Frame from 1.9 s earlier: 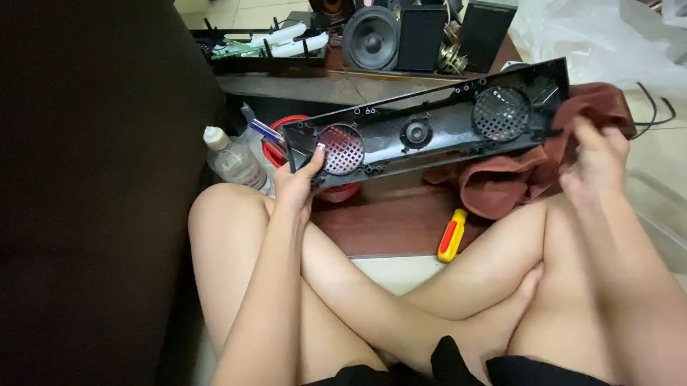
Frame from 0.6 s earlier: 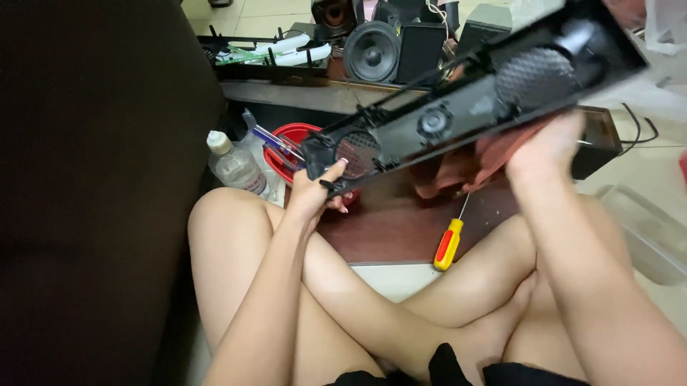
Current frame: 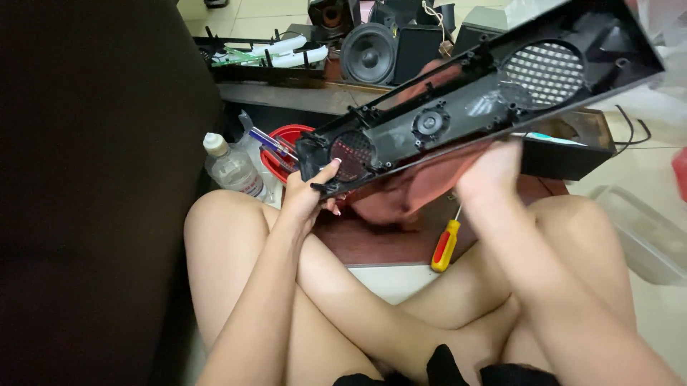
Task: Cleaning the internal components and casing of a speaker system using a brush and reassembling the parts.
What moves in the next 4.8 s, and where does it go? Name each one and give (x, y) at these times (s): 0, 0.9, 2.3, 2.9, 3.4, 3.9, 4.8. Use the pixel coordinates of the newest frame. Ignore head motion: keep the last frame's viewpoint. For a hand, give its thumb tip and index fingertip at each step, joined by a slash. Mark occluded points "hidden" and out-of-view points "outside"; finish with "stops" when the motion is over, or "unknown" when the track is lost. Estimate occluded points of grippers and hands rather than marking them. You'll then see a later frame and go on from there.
black plastic speaker panel with grilles: (445, 116) (416, 109) (309, 95) (297, 89) (297, 95) (284, 88) (331, 115)
reddish-brown cloth: (419, 182) (389, 205) (390, 220) stops
orange-handled paintbrush: hidden hidden (325, 164) (325, 164) (325, 164) (339, 130) (582, 124)
left hand: (337, 159)/(331, 178) (315, 155)/(314, 174) (267, 158)/(265, 168) (257, 158)/(257, 163) (263, 159)/(262, 165) (254, 160)/(255, 167) (286, 168)/(278, 180)
right hand: (444, 138)/(430, 141) (377, 194)/(378, 200) (443, 204)/(435, 190) (394, 221)/(411, 223) (333, 165)/(339, 152) (354, 139)/(362, 139) (655, 139)/(641, 145)

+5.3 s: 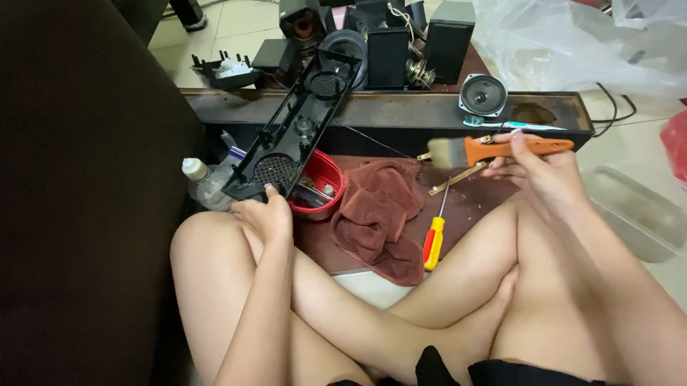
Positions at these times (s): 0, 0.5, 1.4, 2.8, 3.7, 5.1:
black plastic speaker panel with grilles: (302, 129) (301, 129) (301, 128) (299, 131) (320, 119) (320, 119)
orange-handled paintbrush: (494, 150) (472, 120) (445, 142) (509, 61) (634, 143) (545, 153)
teal and white toothbrush: (515, 124) (515, 124) (515, 124) (515, 124) (515, 124) outside
left hand: (268, 188)/(248, 200) (271, 191)/(230, 202) (272, 189)/(231, 204) (264, 194)/(226, 205) (461, 132)/(461, 96) outside
right hand: (519, 138)/(500, 140) (469, 106)/(468, 112) (438, 141)/(434, 139) (511, 61)/(515, 62) (665, 145)/(656, 145) (548, 171)/(559, 184)

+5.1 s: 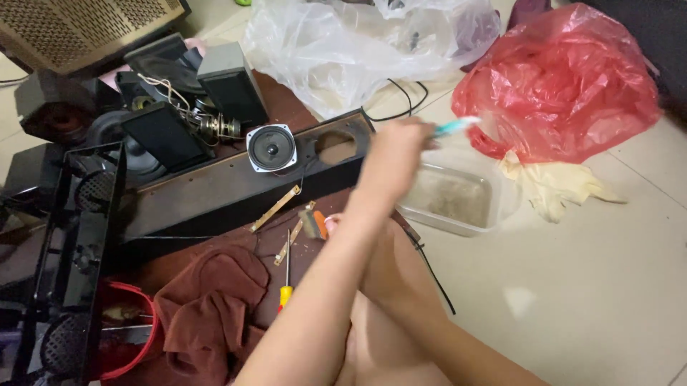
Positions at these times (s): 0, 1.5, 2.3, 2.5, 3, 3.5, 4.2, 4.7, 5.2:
orange-handled paintbrush: (319, 224) (349, 122) (335, 120) (356, 112) (358, 70) (352, 111) (280, 106) (219, 176) (201, 260)
teal and white toothbrush: (451, 128) hidden (434, 197) stops
small silver-framed speaker driver: (272, 148) (269, 154) (258, 152) (253, 152) (251, 160) (253, 168) (244, 178) stops
left hand: (436, 145)/(432, 148) (262, 181)/(254, 132) (250, 177)/(238, 144) (246, 178)/(234, 144) (254, 178)/(231, 156) (258, 189)/(237, 165) (123, 268)/(91, 233) outside outside
right hand: (331, 239)/(344, 251) (344, 102)/(343, 111) (322, 102)/(327, 113) (342, 99)/(353, 112) (341, 66)/(352, 72) (339, 103)/(343, 105) (268, 99)/(282, 106) (194, 173)/(201, 178) (169, 263)/(191, 271)

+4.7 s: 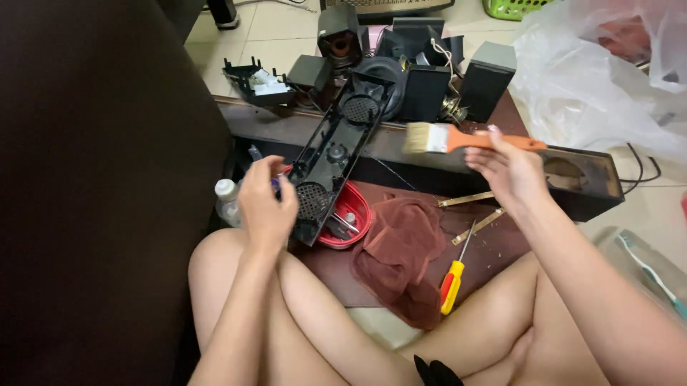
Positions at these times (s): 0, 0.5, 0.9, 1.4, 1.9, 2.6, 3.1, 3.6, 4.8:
orange-handled paintbrush: (467, 139) (406, 194) (379, 202) stops
small silver-framed speaker driver: (496, 151) (496, 151) (489, 151) (506, 151) (587, 150) (643, 137) (620, 134) (573, 150) (558, 155)
thin wired circuit strip: (468, 198) (468, 198) (468, 198) (468, 198) (468, 198) (468, 198) (502, 189) (514, 195) (512, 196)
left hand: (283, 181)/(284, 163) (265, 195)/(282, 194) (272, 200)/(283, 193) (283, 197)/(294, 191) (296, 203)/(307, 195) (475, 198)/(471, 186) (486, 197)/(479, 189) (497, 203)/(488, 196) (496, 205)/(487, 199)
right hand: (492, 127)/(479, 134) (433, 182)/(420, 196) (496, 163)/(511, 159) (490, 164)/(522, 130) (566, 162)/(599, 129) (660, 124)/(667, 115) (626, 126)/(639, 110) (552, 164)/(582, 126) (542, 169)/(579, 155)

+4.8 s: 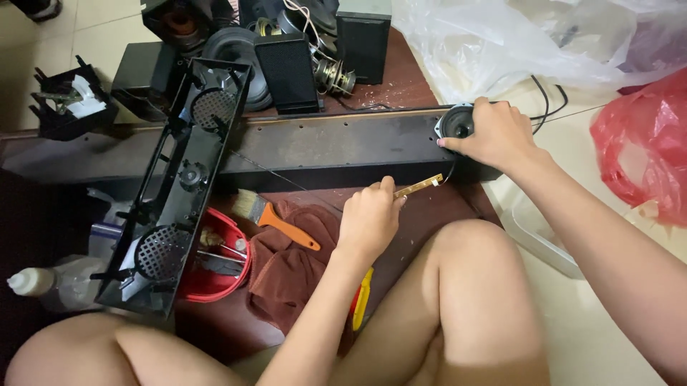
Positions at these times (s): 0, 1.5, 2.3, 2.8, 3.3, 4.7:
small silver-framed speaker driver: (458, 124) (467, 117) (468, 127) (464, 129) (462, 129) (475, 137)
thin wired circuit strip: (414, 188) (402, 184) (400, 185) (398, 182) (422, 190) (410, 183)
left hand: (399, 202)/(388, 196) (392, 200)/(383, 197) (384, 197)/(378, 198) (383, 197)/(376, 198) (404, 203)/(397, 204) (397, 211)/(381, 186)
right hand: (445, 145)/(481, 120) (488, 83)/(472, 102) (458, 135)/(488, 113) (469, 143)/(472, 111) (476, 142)/(462, 117) (493, 136)/(498, 110)

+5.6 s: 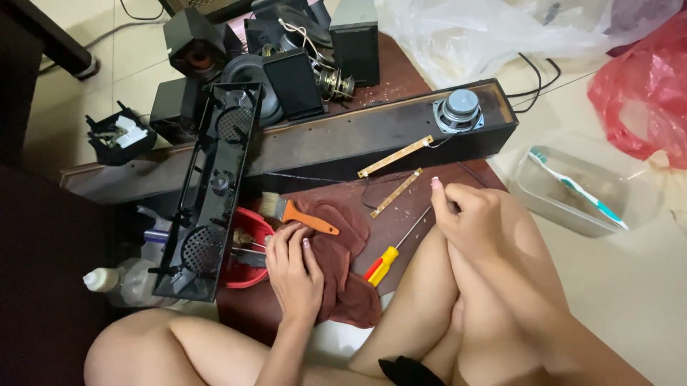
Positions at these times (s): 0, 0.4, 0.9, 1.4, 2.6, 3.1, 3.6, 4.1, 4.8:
black plastic speaker panel with grilles: (217, 184) (217, 184) (217, 184) (217, 186) (330, 250) (377, 286) (375, 280) (378, 286) (337, 279)
left hand: (308, 244)/(308, 229) (310, 251)/(306, 228) (238, 240)/(178, 214) (240, 243)/(150, 217) (277, 331)/(238, 249) (308, 374)/(288, 284) (304, 366)/(287, 277) (313, 374)/(293, 283) (273, 350)/(257, 264)
right hand: (441, 185)/(452, 210) (445, 178)/(455, 201) (451, 172)/(459, 211) (446, 177)/(454, 211) (532, 158)/(507, 182) (518, 195)/(490, 192) (517, 197)/(496, 191) (514, 194)/(491, 189) (526, 197)/(501, 193)

